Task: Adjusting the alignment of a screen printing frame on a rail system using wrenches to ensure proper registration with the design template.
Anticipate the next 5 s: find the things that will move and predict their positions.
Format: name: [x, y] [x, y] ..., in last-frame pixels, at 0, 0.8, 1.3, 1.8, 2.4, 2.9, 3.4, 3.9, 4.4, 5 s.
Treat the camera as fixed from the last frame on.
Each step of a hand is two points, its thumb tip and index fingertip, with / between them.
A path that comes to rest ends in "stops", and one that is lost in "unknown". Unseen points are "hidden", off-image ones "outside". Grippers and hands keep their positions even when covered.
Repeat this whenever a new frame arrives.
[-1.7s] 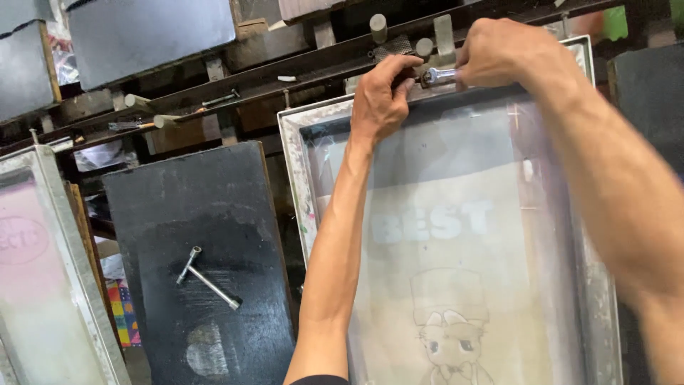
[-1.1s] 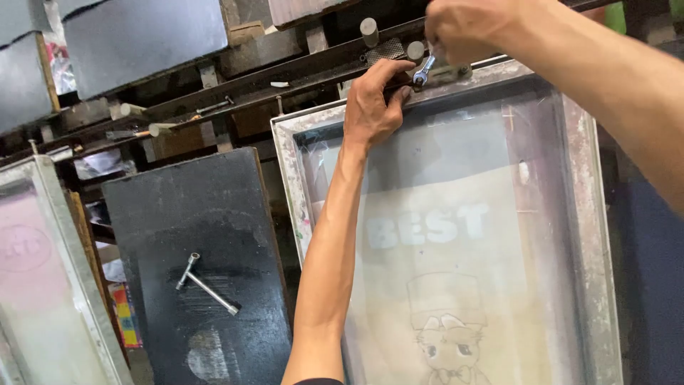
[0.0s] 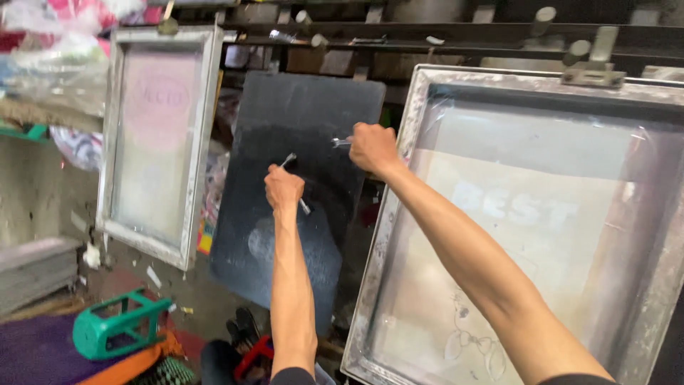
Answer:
T-handle socket wrench: [293, 190] [638, 87] [602, 47] [579, 54] [578, 45] [572, 67] [608, 46] [586, 54] [590, 63] [675, 107]
left hand: [287, 177]/[280, 174] [590, 90]/[589, 79] [557, 92]/[568, 72] [561, 91]/[572, 71] [563, 77]/[566, 78] [571, 84]/[568, 76] [536, 81]/[571, 41] [543, 80]/[563, 52] [554, 83]/[575, 64] [567, 79]/[570, 76]
right hand: [351, 143]/[361, 142] [651, 68]/[639, 85] [616, 25]/[625, 53] [588, 51]/[601, 66] [577, 65]/[620, 53] [613, 55]/[618, 67] [614, 45]/[629, 53] [597, 53]/[606, 56] [649, 69]/[622, 73] [678, 123]/outside

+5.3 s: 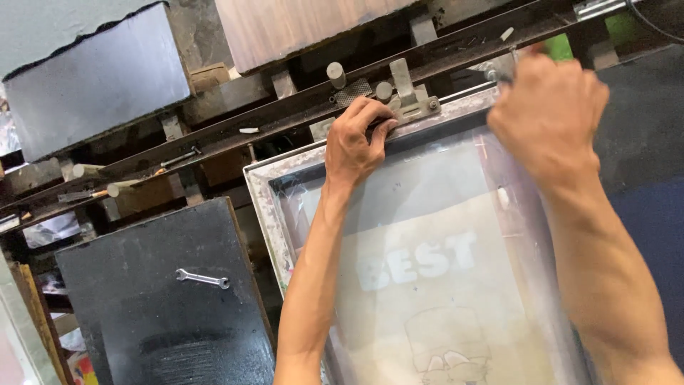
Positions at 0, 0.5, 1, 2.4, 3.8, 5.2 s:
T-handle socket wrench: [504, 83] [418, 86] [443, 66] [470, 68] outside outside
screen printing frame with BEST stencil: [430, 276] [430, 276] [430, 276] [430, 276] [430, 276] [458, 339]
left hand: [396, 121]/[392, 120] [330, 116]/[326, 87] [336, 116]/[338, 86] [389, 130]/[386, 118] [337, 368]/[326, 350] outside/[325, 367]
right hand: [512, 95]/[515, 94] [453, 85]/[457, 99] [457, 83]/[463, 98] [507, 72]/[501, 70] outside [573, 340]/[602, 327]

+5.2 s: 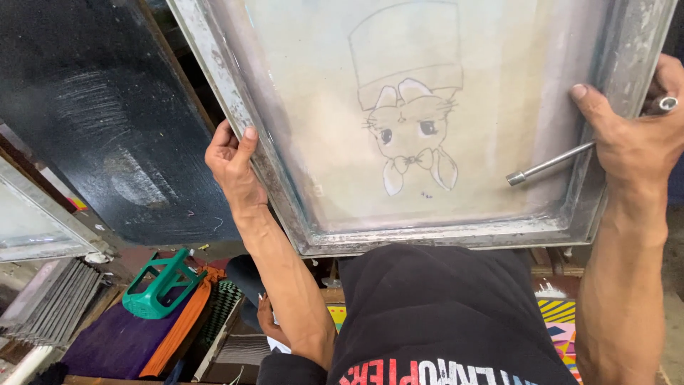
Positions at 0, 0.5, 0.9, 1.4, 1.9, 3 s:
T-handle socket wrench: [572, 154] [574, 153] [583, 157] stops
left hand: [252, 128]/[245, 113] [248, 127]/[220, 100] [244, 120]/[225, 100] stops
right hand: [575, 85]/[629, 61] [582, 88]/[632, 59] [590, 86]/[637, 55] [588, 89]/[632, 63] [587, 91]/[633, 55] [587, 96]/[624, 66]

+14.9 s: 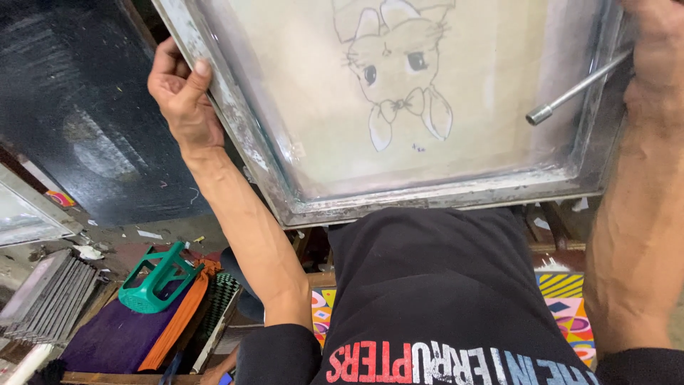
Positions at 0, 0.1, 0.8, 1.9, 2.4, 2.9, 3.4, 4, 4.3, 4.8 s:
T-handle socket wrench: hidden hidden [573, 88] [575, 91] [572, 89] [572, 89] [599, 85] [603, 87] [601, 85] [597, 85]
screen printing frame with BEST stencil: [401, 53] [397, 44] outside outside stops
left hand: [207, 60]/[191, 33] [204, 60]/[188, 33] [167, 23]/[154, 2] [191, 19]/[142, 2] [195, 20]/outside [196, 20]/[145, 0] [188, 44]/[181, 30] [194, 50]/[188, 33] [194, 48]/[187, 32] [189, 45]/[183, 29]

